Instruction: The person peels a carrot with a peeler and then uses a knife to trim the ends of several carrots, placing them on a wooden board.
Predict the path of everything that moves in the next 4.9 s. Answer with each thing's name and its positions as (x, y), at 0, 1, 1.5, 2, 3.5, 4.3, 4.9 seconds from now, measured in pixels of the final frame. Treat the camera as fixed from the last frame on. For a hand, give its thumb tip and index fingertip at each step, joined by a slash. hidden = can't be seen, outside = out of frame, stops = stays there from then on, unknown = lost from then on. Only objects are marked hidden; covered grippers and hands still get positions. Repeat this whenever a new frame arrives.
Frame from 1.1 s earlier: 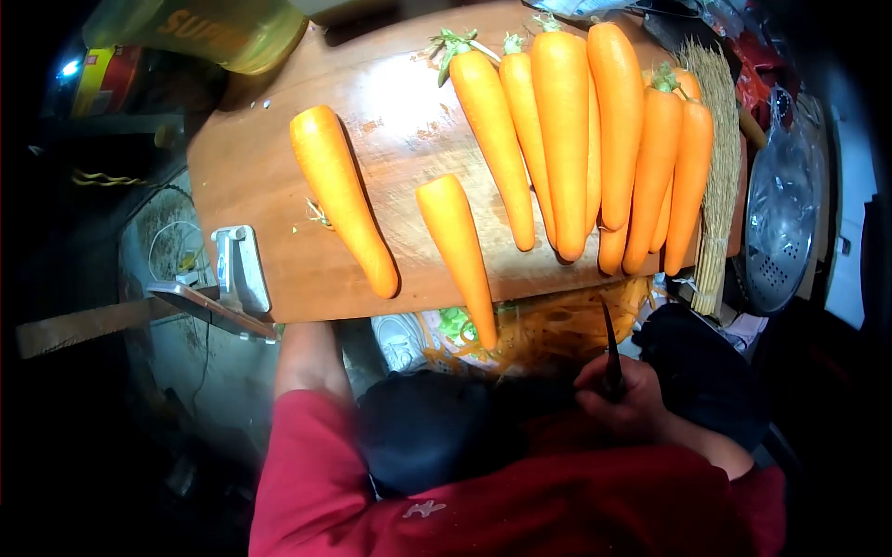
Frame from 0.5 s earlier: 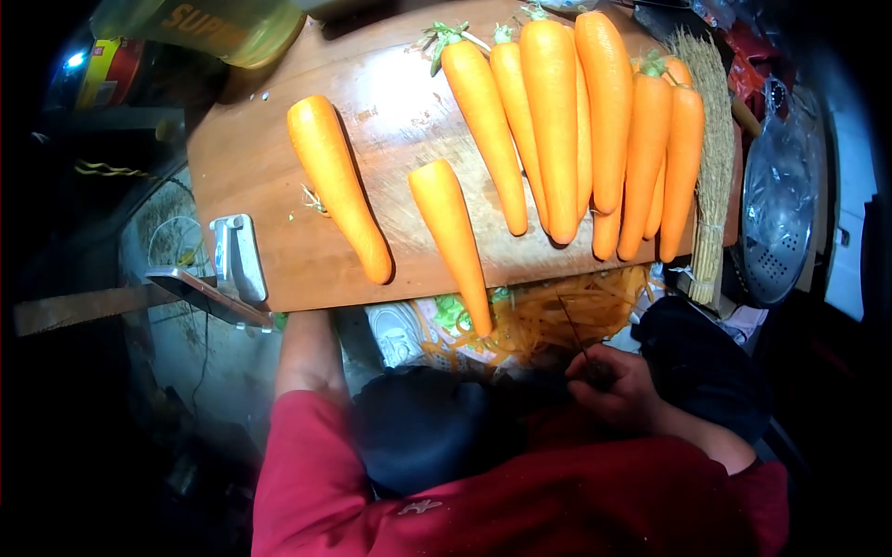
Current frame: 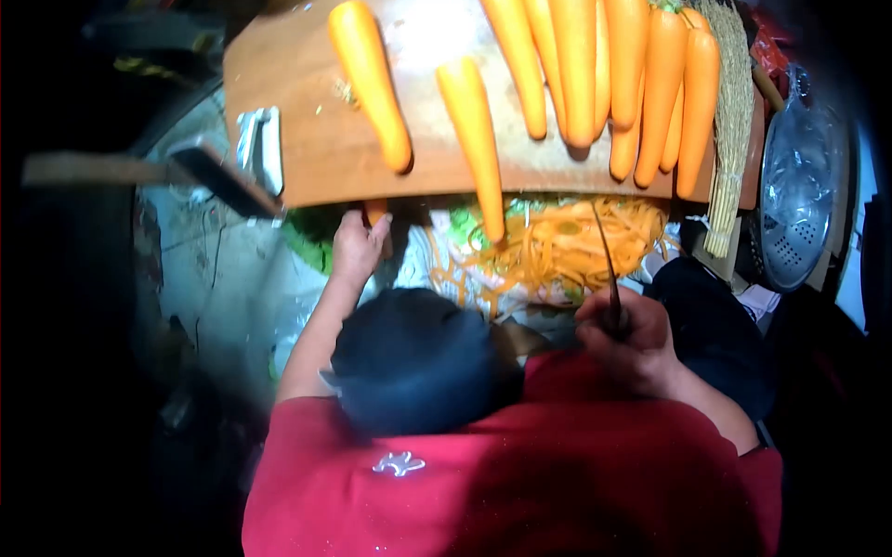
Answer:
knife with dark handle: (610, 278) (679, 480) (543, 445) (594, 425) (589, 401) (630, 376) (648, 376)
trimmed orange carrot: (378, 219) outside outside outside (521, 524) (556, 556) (577, 548)
left hand: (384, 220)/(369, 216) (601, 491)/(609, 451) (441, 438)/(480, 413) (572, 443)/(570, 411) (548, 445)/(555, 421) (533, 446)/(547, 408) (532, 466)/(558, 438)
right hand: (585, 337)/(587, 324) (620, 504)/(631, 479) (535, 475)/(539, 444) (559, 458)/(565, 437) (542, 436)/(552, 398) (585, 416)/(591, 403) (602, 416)/(600, 402)

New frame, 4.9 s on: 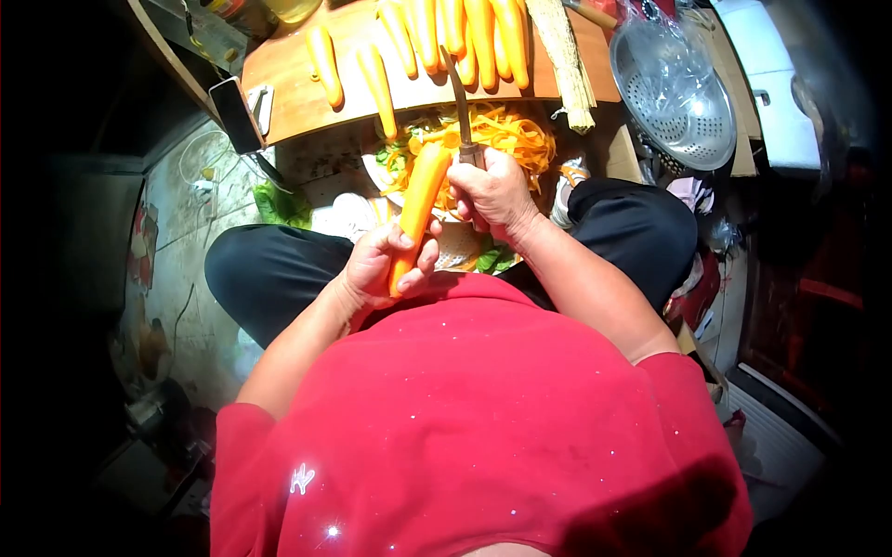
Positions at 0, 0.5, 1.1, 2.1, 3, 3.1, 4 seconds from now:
knife with dark handle: (463, 116) (459, 143) (438, 143) (439, 172) (439, 162) stops
trimmed orange carrot: (417, 216) (354, 121) (347, 13) (348, 36) stops
tapered orange carrot: (378, 88) (378, 88) (378, 88) (378, 88) (377, 85) (376, 86) (358, 40)
left hand: (404, 238)/(435, 230) (366, 141)/(369, 144) (349, 53)/(337, 42) (344, 137)/(351, 119) (390, 96)/(367, 87) (379, 96)/(367, 89) (369, 46)/(345, 46)
right hand: (448, 166)/(453, 172) (457, 184)/(461, 180) (451, 187)/(455, 179) (457, 216)/(458, 199) (452, 199)/(457, 184) (453, 199)/(457, 184) (463, 200)/(464, 185)

